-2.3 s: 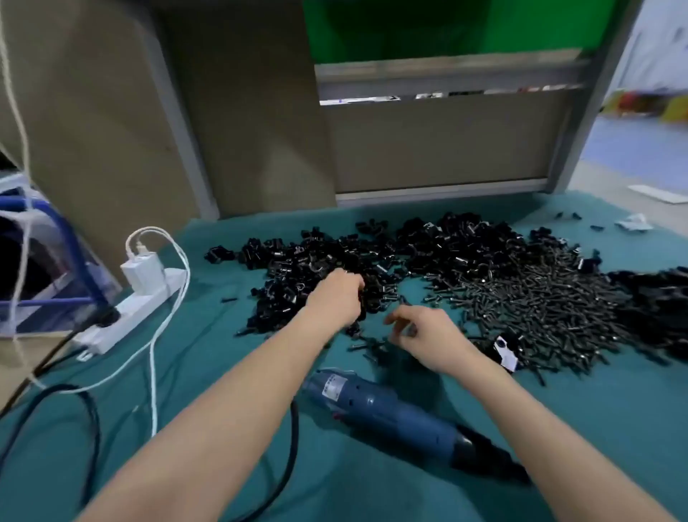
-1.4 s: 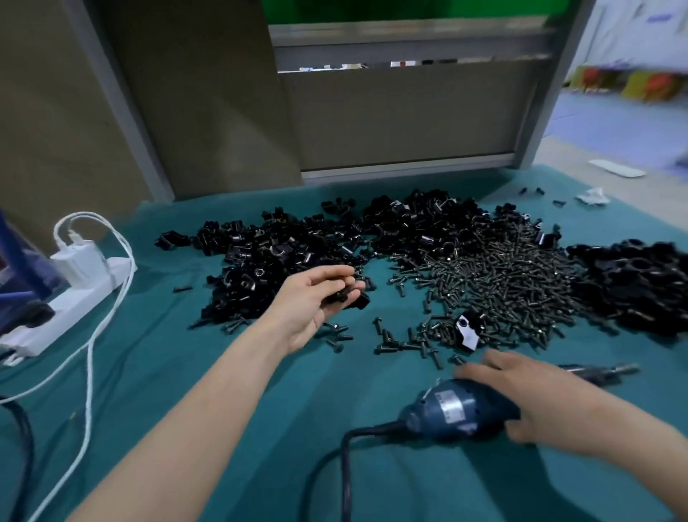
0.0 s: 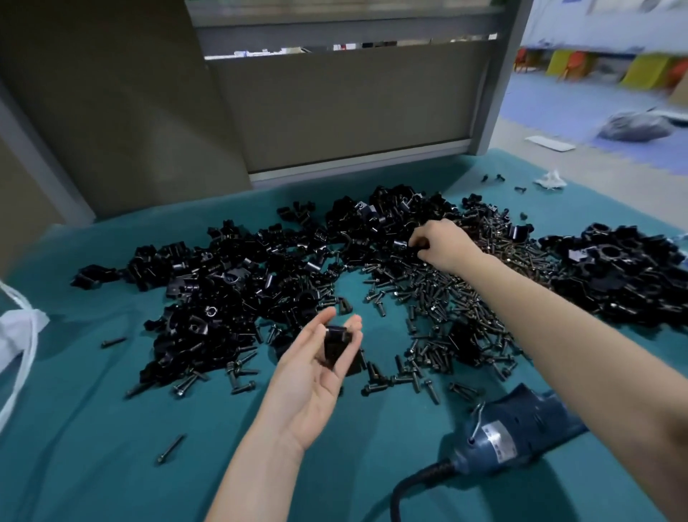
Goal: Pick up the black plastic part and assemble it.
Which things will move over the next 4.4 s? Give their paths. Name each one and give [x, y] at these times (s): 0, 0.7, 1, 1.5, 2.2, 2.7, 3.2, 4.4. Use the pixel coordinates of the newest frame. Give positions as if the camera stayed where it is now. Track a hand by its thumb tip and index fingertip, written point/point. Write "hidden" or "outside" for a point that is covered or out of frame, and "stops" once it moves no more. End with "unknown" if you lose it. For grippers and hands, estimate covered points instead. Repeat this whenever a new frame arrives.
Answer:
black plastic clamp body: [337, 343] [342, 339] [345, 330] [344, 329] [336, 331] [336, 333] [347, 341] [337, 335]
black curved plastic clamp cap: [420, 243] [364, 291] [356, 313] [350, 316] [347, 317] [351, 326] [356, 333] [369, 317]
left hand: [324, 327]/[343, 313] [345, 326]/[355, 299] [368, 335]/[356, 293] [359, 343]/[353, 299] [353, 337]/[338, 298] [347, 324]/[356, 304] [336, 320]/[372, 318] [364, 331]/[351, 313]
right hand: [423, 249]/[412, 241] [377, 297]/[375, 296] [368, 317]/[369, 312] [361, 330]/[349, 302] [365, 336]/[349, 304] [370, 347]/[343, 306] [368, 342]/[348, 303] [372, 337]/[360, 289]

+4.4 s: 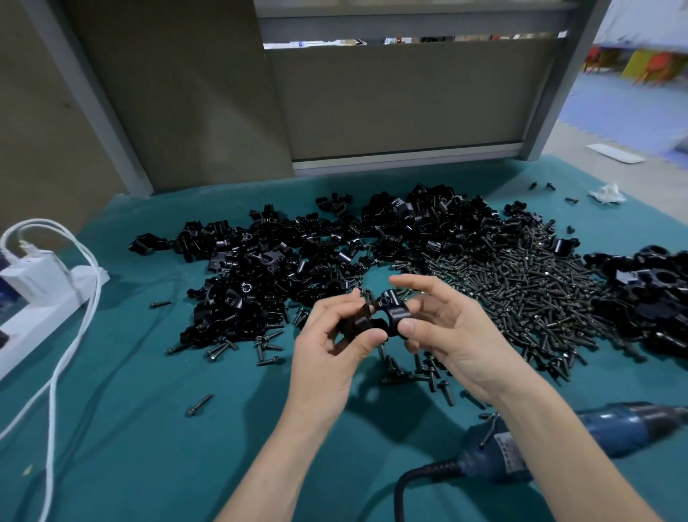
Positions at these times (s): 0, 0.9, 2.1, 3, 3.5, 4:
left hand: [387, 323]/[376, 304] [382, 321]/[371, 286] [379, 333]/[365, 318] [378, 321]/[376, 304] [374, 320]/[373, 303] [365, 319]/[369, 306]
right hand: [394, 330]/[388, 283] [406, 316]/[392, 281] [401, 323]/[389, 301] [399, 330]/[388, 309] [397, 329]/[389, 318] [400, 334]/[387, 322]

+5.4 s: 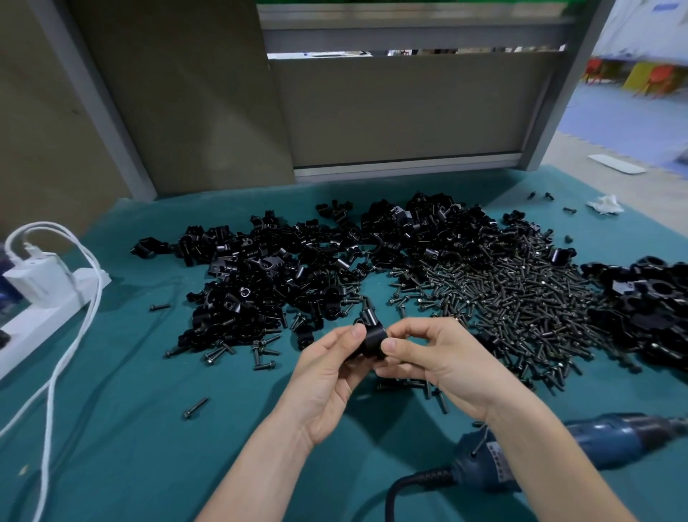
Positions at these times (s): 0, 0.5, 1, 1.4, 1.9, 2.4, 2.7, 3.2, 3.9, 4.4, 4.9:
black plastic clamp body: [363, 342] [335, 372] [335, 375] [323, 367] [320, 367] [319, 370] [318, 372] [322, 376] [330, 362] [324, 367] [301, 368]
black curved plastic clamp cap: [374, 334] [345, 360] [345, 370] [334, 363] [329, 364] [331, 367] [329, 368] [333, 364] [339, 358] [335, 348] [341, 310]
dark metal screw: hidden hidden hidden hidden [385, 319] [369, 339] [336, 360] hidden hidden hidden [359, 319]
left hand: [362, 329]/[378, 330] [345, 354]/[331, 326] [335, 361]/[316, 330] [320, 353]/[313, 331] [316, 355]/[311, 335] [319, 358]/[331, 356] [320, 356]/[337, 354] [328, 359]/[343, 350] [337, 373]/[347, 345] [330, 371]/[339, 359] [292, 340]/[318, 328]
right hand: [382, 345]/[374, 348] [350, 371]/[348, 377] [394, 294]/[401, 302] [417, 296]/[411, 304] [382, 328]/[369, 327] [365, 332]/[361, 328] [336, 354]/[335, 352] [320, 366]/[319, 362] [336, 355]/[340, 358] [345, 348]/[349, 343] [364, 312]/[351, 316]

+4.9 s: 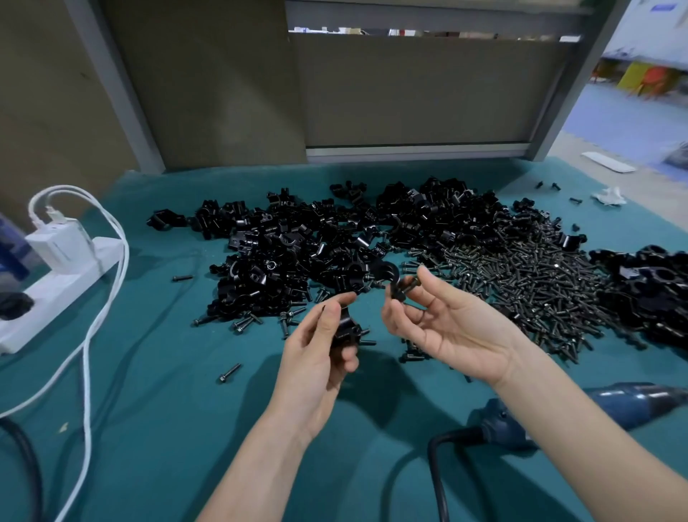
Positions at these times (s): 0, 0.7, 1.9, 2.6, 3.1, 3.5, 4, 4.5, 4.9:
black plastic clamp body: [346, 333] [361, 340] [361, 344] [366, 346] [363, 346] [364, 347] [360, 324] [368, 329] [368, 325]
black curved plastic clamp cap: [391, 277] [374, 326] [375, 335] [380, 341] [378, 339] [372, 337] [405, 293] [385, 308] [379, 313]
dark metal screw: [410, 285] hidden hidden hidden hidden hidden [419, 309] [410, 311] [403, 313]
left hand: [340, 305]/[360, 297] [367, 312]/[387, 300] [364, 318]/[389, 309] [372, 319]/[394, 308] [366, 318]/[388, 309] [361, 312]/[388, 326] [360, 321]/[371, 294] [371, 325]/[386, 316] [368, 324]/[385, 318]
right hand: [422, 276]/[395, 284] [376, 310]/[377, 314] [375, 335]/[375, 331] [379, 319]/[389, 321] [376, 334]/[381, 326] [358, 326]/[373, 317] [416, 305]/[403, 301] [394, 306]/[396, 307] [385, 318]/[393, 316]

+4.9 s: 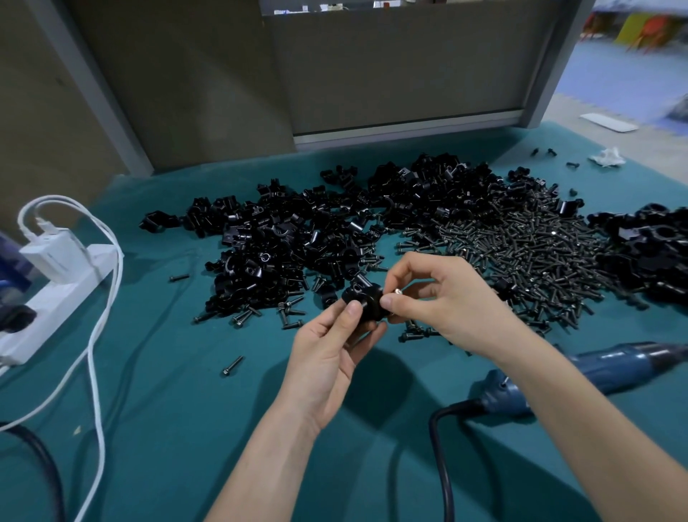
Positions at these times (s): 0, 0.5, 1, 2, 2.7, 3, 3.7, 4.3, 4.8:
black plastic clamp body: [361, 308] [357, 306] [353, 314] [358, 343] [358, 343] [360, 345] [357, 322] stops
black curved plastic clamp cap: [371, 295] [367, 296] [363, 307] [369, 323] [369, 322] [372, 323] [372, 303] stops
dark metal screw: [396, 293] [388, 290] [375, 296] [378, 301] [369, 300] [372, 302] [384, 289] stops
left hand: [361, 306]/[378, 300] [367, 314]/[376, 301] [355, 308]/[379, 298] [357, 302]/[385, 301] [357, 306]/[378, 306] [360, 307]/[380, 306] [373, 306]/[372, 274] [378, 311]/[379, 274] [378, 311]/[381, 283]
right hand: [378, 300]/[385, 297] [370, 302]/[369, 289] [364, 322]/[354, 284] [374, 331]/[368, 309] [376, 317]/[361, 307] [380, 321]/[362, 310] [381, 307]/[378, 290] [387, 312]/[377, 290] [386, 313]/[378, 291]

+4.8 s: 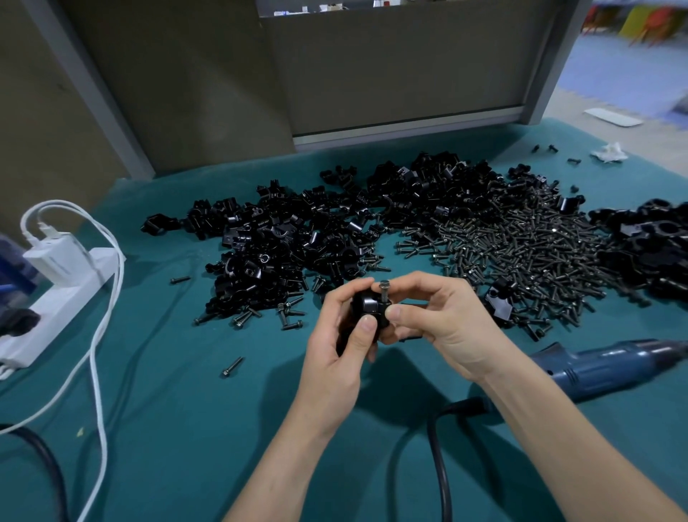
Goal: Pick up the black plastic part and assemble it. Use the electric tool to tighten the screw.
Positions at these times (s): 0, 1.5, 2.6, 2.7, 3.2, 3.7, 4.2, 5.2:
blue electric screwdriver: [585, 371] [585, 371] [610, 341] [627, 305] [605, 157] [488, 167] [464, 239] [459, 232]
black plastic clamp body: [355, 323] [354, 324] [372, 328] [371, 327] [331, 294] [306, 306] [310, 328] [313, 340]
black curved plastic clamp cap: [371, 307] [369, 310] [387, 318] [386, 318] [348, 288] [319, 300] [321, 320] [328, 334]
dark metal screw: [385, 292] [382, 296] [398, 309] [399, 309] [364, 285] [333, 299] [337, 321] [342, 339]
left hand: [374, 311]/[378, 283] [380, 313]/[375, 290] [397, 323]/[396, 310] [392, 328]/[393, 310] [356, 296]/[360, 280] [329, 306]/[333, 292] [329, 330]/[335, 310] [337, 343]/[343, 325]
right hand: [382, 313]/[375, 291] [376, 319]/[382, 295] [548, 349]/[550, 296] [558, 299]/[574, 253] [583, 125]/[565, 125] [513, 114]/[473, 127] [497, 203]/[466, 211] [493, 198]/[453, 202]

